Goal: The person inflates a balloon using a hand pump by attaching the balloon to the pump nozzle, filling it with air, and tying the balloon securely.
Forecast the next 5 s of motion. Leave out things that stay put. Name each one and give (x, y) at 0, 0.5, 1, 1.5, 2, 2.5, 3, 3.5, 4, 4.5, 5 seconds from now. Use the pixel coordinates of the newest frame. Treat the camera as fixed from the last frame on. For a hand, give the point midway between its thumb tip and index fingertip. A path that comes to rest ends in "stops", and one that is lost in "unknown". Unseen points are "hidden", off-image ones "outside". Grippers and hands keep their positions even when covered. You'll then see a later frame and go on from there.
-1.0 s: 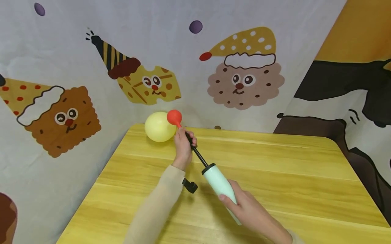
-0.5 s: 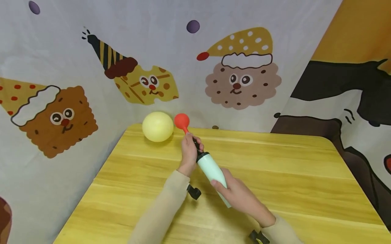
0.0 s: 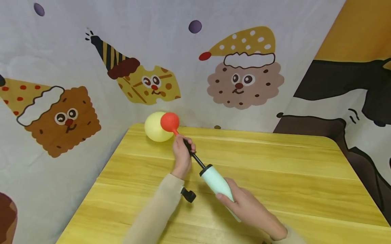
red balloon: (170, 122) (169, 120) (171, 125) (156, 121) (174, 125) (153, 120) (170, 125) (162, 127) (166, 129) (158, 128) (163, 129)
mint green hand pump: (216, 182) (214, 179) (214, 180) (221, 187) (212, 178) (222, 187) (214, 179) (215, 181) (216, 184) (213, 181) (219, 187)
left hand: (184, 136) (183, 136) (187, 141) (174, 136) (188, 143) (172, 134) (187, 142) (180, 141) (185, 147) (178, 143) (182, 145)
right hand: (219, 187) (220, 185) (218, 186) (226, 193) (216, 184) (226, 195) (221, 191) (222, 195) (222, 196) (220, 195) (224, 198)

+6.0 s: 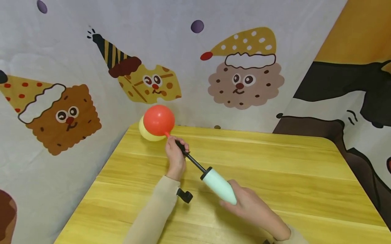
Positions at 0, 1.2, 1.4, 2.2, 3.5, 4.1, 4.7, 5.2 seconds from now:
red balloon: (159, 120) (152, 124) (163, 126) (147, 124) (151, 118) (162, 125) (150, 120) (167, 124)
mint green hand pump: (218, 184) (220, 186) (214, 181) (219, 190) (216, 187) (207, 176) (219, 187) (210, 178)
left hand: (175, 138) (175, 140) (184, 145) (170, 140) (169, 138) (183, 145) (171, 138) (186, 144)
right hand: (223, 195) (225, 197) (220, 192) (225, 201) (221, 197) (211, 186) (225, 197) (215, 189)

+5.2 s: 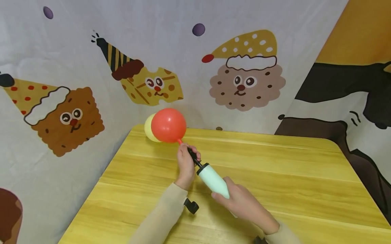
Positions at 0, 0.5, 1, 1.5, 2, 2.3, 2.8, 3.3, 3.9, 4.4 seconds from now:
red balloon: (169, 125) (155, 123) (158, 125) (172, 123) (150, 122) (161, 124) (167, 126) (149, 121) (162, 125) (163, 123)
mint green hand pump: (212, 180) (216, 183) (218, 185) (211, 177) (220, 187) (214, 184) (209, 178) (222, 188) (212, 182) (208, 176)
left hand: (188, 146) (176, 140) (179, 142) (189, 145) (172, 139) (180, 144) (186, 146) (169, 139) (182, 146) (181, 143)
right hand: (217, 190) (222, 193) (223, 195) (215, 186) (225, 198) (219, 194) (213, 188) (228, 199) (216, 191) (214, 187)

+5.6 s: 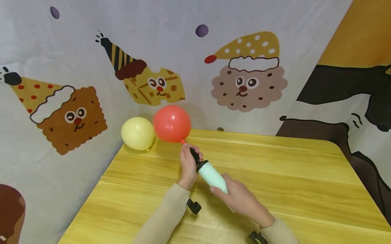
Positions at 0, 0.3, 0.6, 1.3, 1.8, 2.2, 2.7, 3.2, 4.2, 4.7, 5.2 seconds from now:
red balloon: (172, 123) (164, 123) (163, 122) (175, 128) (156, 121) (160, 123) (171, 127) (175, 136) (177, 130) (191, 129) (199, 131)
mint green hand pump: (212, 177) (217, 184) (226, 189) (214, 178) (224, 185) (225, 188) (214, 178) (212, 180) (254, 177) (275, 172) (277, 174)
left hand: (189, 146) (183, 143) (182, 141) (193, 149) (177, 139) (180, 142) (191, 148) (192, 152) (193, 148) (199, 153) (206, 156)
right hand: (216, 185) (223, 193) (233, 199) (219, 187) (231, 194) (231, 195) (219, 187) (217, 188) (260, 185) (282, 180) unknown

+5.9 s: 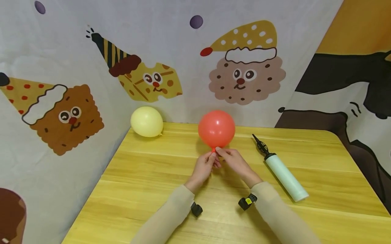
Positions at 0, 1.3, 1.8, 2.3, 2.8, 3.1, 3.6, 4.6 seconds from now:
red balloon: (216, 129) (217, 119) (207, 132) (198, 144) (191, 147) (193, 149) (189, 140) (185, 142)
left hand: (219, 157) (224, 167) (222, 153) (219, 154) (213, 155) (217, 162) (211, 152) (209, 155)
right hand: (216, 152) (218, 141) (221, 155) (220, 161) (221, 166) (223, 166) (221, 160) (239, 165)

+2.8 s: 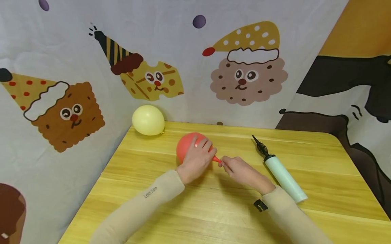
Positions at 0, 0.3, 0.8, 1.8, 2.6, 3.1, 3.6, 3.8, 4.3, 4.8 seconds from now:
red balloon: (191, 146) (193, 148) (190, 139) (186, 142) (217, 170) (218, 178) (215, 182) (215, 178) (205, 141) (206, 159)
left hand: (213, 155) (217, 162) (212, 152) (209, 155) (228, 172) (223, 153) (219, 143) (224, 148) (224, 150) (218, 154)
right hand: (221, 166) (224, 167) (222, 161) (240, 166) (234, 138) (222, 140) (223, 155) (229, 159) (225, 160) (224, 159)

